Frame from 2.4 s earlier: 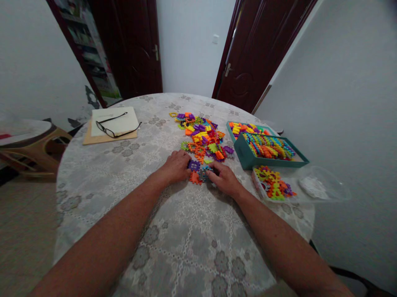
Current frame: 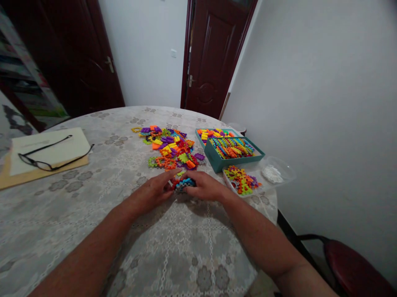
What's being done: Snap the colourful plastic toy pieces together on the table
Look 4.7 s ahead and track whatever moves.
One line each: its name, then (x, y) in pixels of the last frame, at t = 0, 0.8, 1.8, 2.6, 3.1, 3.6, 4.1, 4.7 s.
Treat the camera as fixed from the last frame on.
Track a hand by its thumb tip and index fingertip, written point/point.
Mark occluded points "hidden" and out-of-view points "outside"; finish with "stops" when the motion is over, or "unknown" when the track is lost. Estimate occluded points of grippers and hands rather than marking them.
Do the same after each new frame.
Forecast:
bunch of blue, purple and orange square toy pieces: (183, 183) (230, 153) hidden hidden hidden hidden hidden hidden
left hand: (171, 192)/(181, 171) (166, 187)/(175, 174) (155, 178)/(156, 163) (160, 184)/(163, 173) (162, 185)/(166, 172) (164, 180)/(167, 165) (173, 183)/(173, 170) (168, 173)/(168, 174)
right hand: (186, 189)/(181, 184) (232, 159)/(225, 152) (205, 171)/(200, 163) (183, 170)/(181, 161) (180, 166)/(176, 167) (183, 165)/(179, 164) (183, 167)/(178, 160) (187, 163)/(183, 160)

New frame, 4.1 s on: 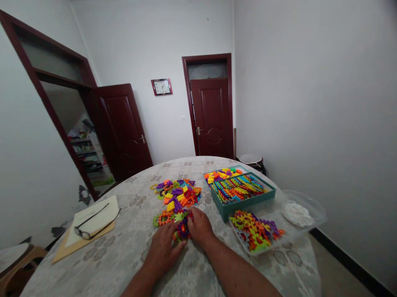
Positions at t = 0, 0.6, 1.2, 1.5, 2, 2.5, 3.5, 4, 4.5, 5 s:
bunch of red and purple toy pieces: hidden (183, 225) (187, 223) (188, 222) (181, 229) (180, 232) (177, 233) (171, 228) (176, 231) (176, 230)
left hand: (182, 241)/(182, 225) (175, 229)/(176, 231) (176, 231)/(179, 225) (173, 231)/(177, 225) (174, 237)/(179, 227) (181, 239)/(182, 227) (177, 236)/(179, 223) (170, 235)/(173, 219) (175, 240)/(180, 224) (175, 238)/(178, 219)
right hand: (191, 219)/(186, 212) (194, 214)/(190, 211) (197, 213)/(194, 210) (199, 212)/(198, 207) (187, 222)/(189, 216) (182, 225)/(185, 221) (181, 229)/(183, 227) (197, 241)/(193, 239) (195, 226)/(196, 229) (196, 225)/(198, 230)

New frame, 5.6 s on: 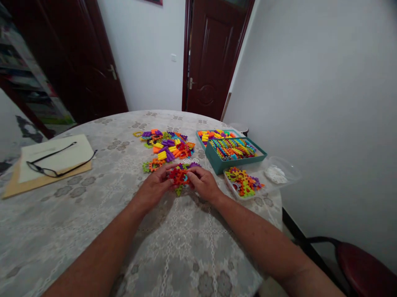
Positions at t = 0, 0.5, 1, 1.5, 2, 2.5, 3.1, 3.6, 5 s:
bunch of red and purple toy pieces: (178, 176) (176, 180) (172, 177) (173, 178) (178, 179) (183, 181) (183, 181) (220, 152) hidden
left hand: (179, 181)/(179, 165) (174, 182)/(176, 167) (170, 181)/(174, 167) (171, 178)/(174, 167) (174, 181)/(178, 170) (178, 185)/(184, 171) (180, 185)/(182, 170) (177, 177)/(176, 171) (168, 182)/(175, 182)
right hand: (187, 173)/(185, 176) (189, 174)/(185, 169) (192, 177)/(190, 166) (199, 172)/(198, 172) (191, 177)/(185, 166) (191, 181)/(181, 173) (184, 188)/(182, 179) (222, 156)/(219, 149) (222, 183)/(217, 173)

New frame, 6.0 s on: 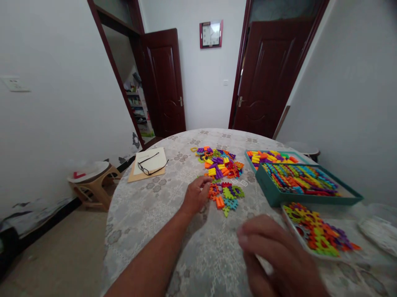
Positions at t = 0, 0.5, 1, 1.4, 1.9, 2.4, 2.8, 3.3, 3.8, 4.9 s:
pile of colourful toy pieces: (220, 166) (220, 166) (220, 166) (221, 166) (225, 173) stops
orange toothed ring piece: hidden hidden hidden hidden (201, 207) (201, 207) (203, 206) (207, 204) (210, 202) (204, 193)
orange square frame piece: hidden hidden hidden hidden (219, 215) (219, 215) (219, 215) (219, 215) (231, 225) (225, 234)
purple ribbed toy block: hidden hidden hidden hidden hidden (213, 185) (218, 198) stops
yellow ribbed toy block: hidden (212, 171) (212, 171) (212, 171) (219, 187) (230, 203) stops
orange ribbed toy block: (220, 201) (220, 201) (220, 201) (220, 201) (220, 201) (228, 206) (231, 207) (238, 211) hidden (243, 211)
left hand: (209, 184)/(213, 182) (198, 156)/(192, 150) (207, 144)/(205, 147) (213, 154)/(210, 159) (214, 171)/(213, 177) (214, 195)/(211, 180) (220, 222)/(215, 195) (225, 222)/(224, 201) (214, 208)/(217, 196) (203, 197)/(202, 180)
right hand: (244, 263)/(236, 246) (234, 215)/(231, 198) (235, 213)/(233, 196) (233, 210)/(233, 195) (229, 212)/(232, 196) (239, 207)/(236, 196) (241, 210)/(237, 197) (239, 216)/(236, 208) (235, 221)/(231, 216) (238, 212)/(236, 208)

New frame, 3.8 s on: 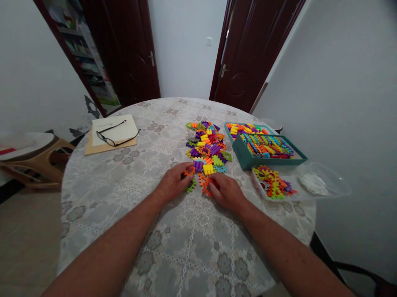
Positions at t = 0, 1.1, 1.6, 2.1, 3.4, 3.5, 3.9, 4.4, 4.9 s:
orange toothed ring piece: (188, 172) (182, 163) (185, 164) stops
orange square frame piece: (207, 189) (201, 198) stops
yellow ribbed toy block: (208, 169) (208, 169) (201, 173) hidden hidden hidden hidden hidden hidden
left hand: (192, 176)/(195, 165) (181, 167)/(180, 151) (184, 166)/(187, 160) (183, 165)/(185, 159) (183, 164)/(186, 160) (183, 165)/(185, 160) (185, 169)/(190, 162) (180, 165)/(182, 155) (185, 170)/(189, 160)
right hand: (211, 185)/(207, 182) (214, 177)/(213, 174) (208, 178)/(206, 165) (196, 171)/(195, 167) unknown

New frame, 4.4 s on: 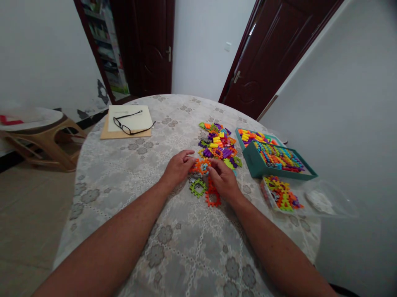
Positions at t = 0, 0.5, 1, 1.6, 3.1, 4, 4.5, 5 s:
green toothed ring piece: (198, 187) (198, 187) (197, 188) (199, 176) (197, 164) (199, 168) (199, 169) (200, 172)
grey toothed ring piece: hidden hidden hidden (198, 186) (199, 184) (199, 171) (199, 172) (200, 175)
left hand: (194, 162)/(196, 153) (200, 168)/(203, 159) (191, 163)/(194, 149) (192, 166)/(198, 157) (194, 162)/(196, 155) (197, 175)/(205, 165) (200, 174)/(205, 165) (198, 177)/(203, 172)
right hand: (209, 168)/(207, 162) (206, 169)/(203, 163) (204, 188)/(206, 189) (207, 177)/(209, 178) (199, 187)/(197, 179) (209, 171)/(207, 168) (221, 186)/(218, 182) (217, 202)/(216, 200)

